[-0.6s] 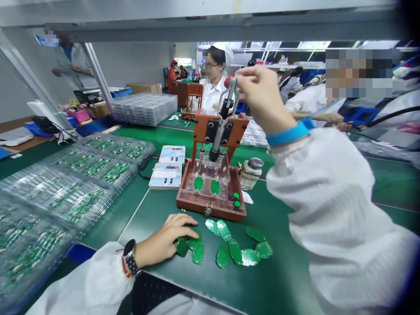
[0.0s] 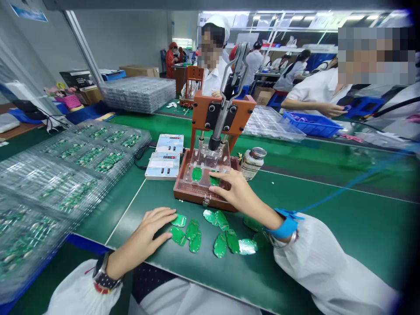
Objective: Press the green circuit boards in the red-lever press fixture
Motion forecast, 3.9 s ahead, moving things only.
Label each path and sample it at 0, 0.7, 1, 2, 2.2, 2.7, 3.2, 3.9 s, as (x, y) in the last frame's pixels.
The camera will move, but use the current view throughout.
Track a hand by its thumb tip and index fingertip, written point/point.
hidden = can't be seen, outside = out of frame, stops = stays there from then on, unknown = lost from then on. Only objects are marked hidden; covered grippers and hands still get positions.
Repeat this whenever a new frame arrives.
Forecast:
green oval circuit board: (197, 174) (196, 173) (196, 172) (269, 161) (297, 157) stops
green oval circuit board: (215, 179) hidden hidden hidden (312, 154) stops
green oval circuit board: (179, 220) (175, 227) (173, 228) (169, 236) (166, 227) (195, 172) stops
green oval circuit board: (192, 229) (192, 229) (192, 229) (192, 229) (192, 229) (199, 222) (213, 177) (214, 178)
left hand: (170, 231)/(179, 218) (170, 233)/(185, 218) (175, 238)/(188, 221) (171, 246)/(176, 226) (172, 233)/(174, 215) (199, 181)/(201, 165) (199, 180)/(204, 168) (197, 179)/(202, 159)
right hand: (210, 187)/(208, 175) (197, 181)/(191, 171) (196, 178)/(188, 172) (284, 142)/(285, 128) (200, 229)/(195, 220) (204, 231)/(186, 223) (224, 186)/(206, 183) (214, 184)/(210, 177)

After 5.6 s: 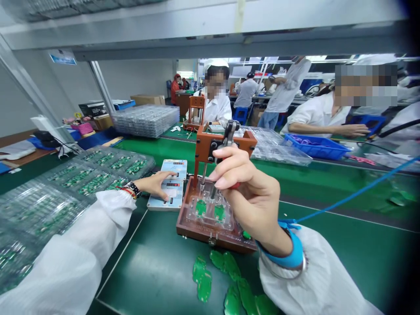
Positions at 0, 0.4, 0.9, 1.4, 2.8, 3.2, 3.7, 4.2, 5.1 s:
red-handled press lever: (233, 178) (234, 178) (231, 172) (231, 162) (231, 162) (231, 162) (231, 169) (231, 171) (233, 101)
green oval circuit board: (199, 269) (199, 269) (199, 269) (199, 275) (191, 280) stops
green oval circuit board: (204, 286) (204, 286) (204, 286) (204, 286) (201, 277) stops
left hand: (169, 201)/(178, 176) (167, 203)/(175, 178) (168, 201)/(174, 180) (194, 289)/(215, 263) (191, 293)/(204, 262) (198, 292)/(206, 269) (197, 291)/(207, 270) (195, 290)/(206, 270) (193, 291)/(205, 274)
right hand: (223, 180)/(219, 196) (223, 180)/(219, 195) (227, 186)/(211, 178) (205, 306)/(205, 301) (209, 289)/(208, 295) (250, 212)/(247, 212) (224, 189)/(230, 167) (224, 187)/(228, 171) (254, 116)/(253, 119)

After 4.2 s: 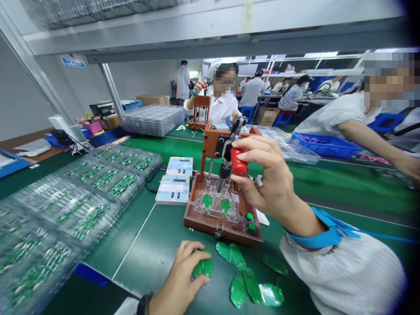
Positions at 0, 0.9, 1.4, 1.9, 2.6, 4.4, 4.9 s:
red-handled press lever: (239, 162) (240, 97) (240, 97) (240, 97) (240, 97) (248, 76) (244, 172)
green oval circuit board: (198, 267) (197, 271) (197, 271) (188, 227) (219, 207) (208, 201) (208, 201)
green oval circuit board: (207, 265) (207, 268) (207, 268) (196, 223) (229, 209) (226, 206) (226, 206)
left hand: (203, 278)/(213, 260) (200, 279)/(212, 263) (201, 278)/(212, 263) (194, 230)/(195, 218) (225, 212)/(229, 202) (178, 187)/(179, 181) unknown
right hand: (233, 176)/(237, 161) (261, 111)/(260, 115) (224, 208)/(220, 201) (205, 205)/(200, 197) (332, 164)/(334, 158) (236, 60)/(231, 62) (235, 172)/(222, 193)

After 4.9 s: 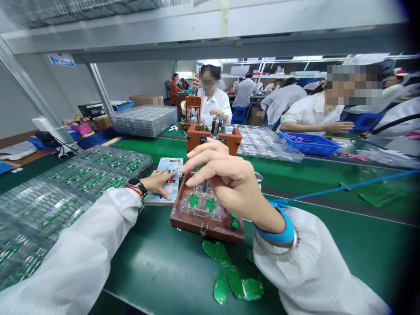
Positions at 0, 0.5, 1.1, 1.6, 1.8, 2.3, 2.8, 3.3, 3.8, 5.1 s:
red-handled press lever: (215, 171) (216, 171) (208, 167) (204, 167) (205, 167) (205, 167) (203, 167) (206, 167) stops
right hand: (208, 172)/(192, 192) (203, 170)/(203, 197) (201, 169)/(203, 197) (197, 169)/(203, 197) (198, 169)/(203, 197) (198, 169)/(202, 196) (196, 168)/(199, 197) (198, 169)/(199, 197) stops

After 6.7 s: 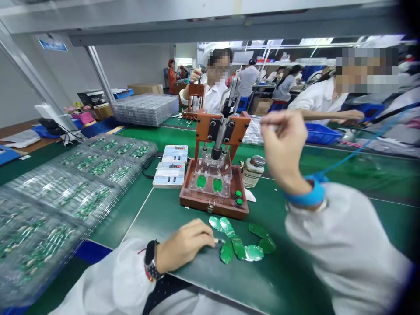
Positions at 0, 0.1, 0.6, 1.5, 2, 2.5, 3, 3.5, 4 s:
green oval circuit board: (201, 181) (201, 181) (201, 181) (209, 193) hidden hidden hidden hidden hidden
green oval circuit board: (152, 195) (157, 200) (192, 232) (193, 238) (194, 246) (203, 201) (218, 177) (213, 174) (212, 172)
green oval circuit board: hidden hidden (191, 247) (196, 250) (194, 250) (197, 207) (210, 185) (217, 187) (218, 187)
left hand: (205, 237)/(214, 250) (210, 248)/(220, 261) (179, 254)/(196, 229) (192, 262)/(199, 236) (193, 261)/(190, 235) (196, 215)/(196, 199) (209, 191)/(208, 170) (206, 194)/(207, 177) (205, 189)/(205, 179)
right hand: (259, 129)/(260, 126) (246, 166)/(245, 167) (213, 188)/(208, 180) (209, 206)/(197, 197) (292, 151)/(296, 149) (256, 180)/(248, 174) (211, 194)/(208, 181) (218, 193)/(211, 186) (215, 193)/(213, 185)

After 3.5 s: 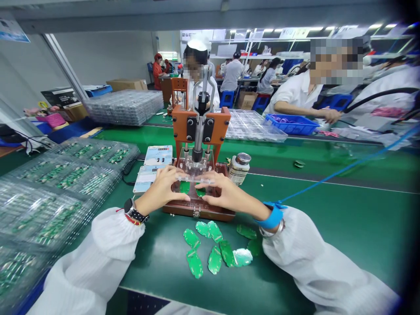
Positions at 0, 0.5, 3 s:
red-handled press lever: (203, 72) (203, 72) (204, 149)
green oval circuit board: (201, 191) (202, 190) (204, 183)
right hand: (202, 197)/(194, 190) (200, 196)/(198, 188) (200, 153)/(189, 174)

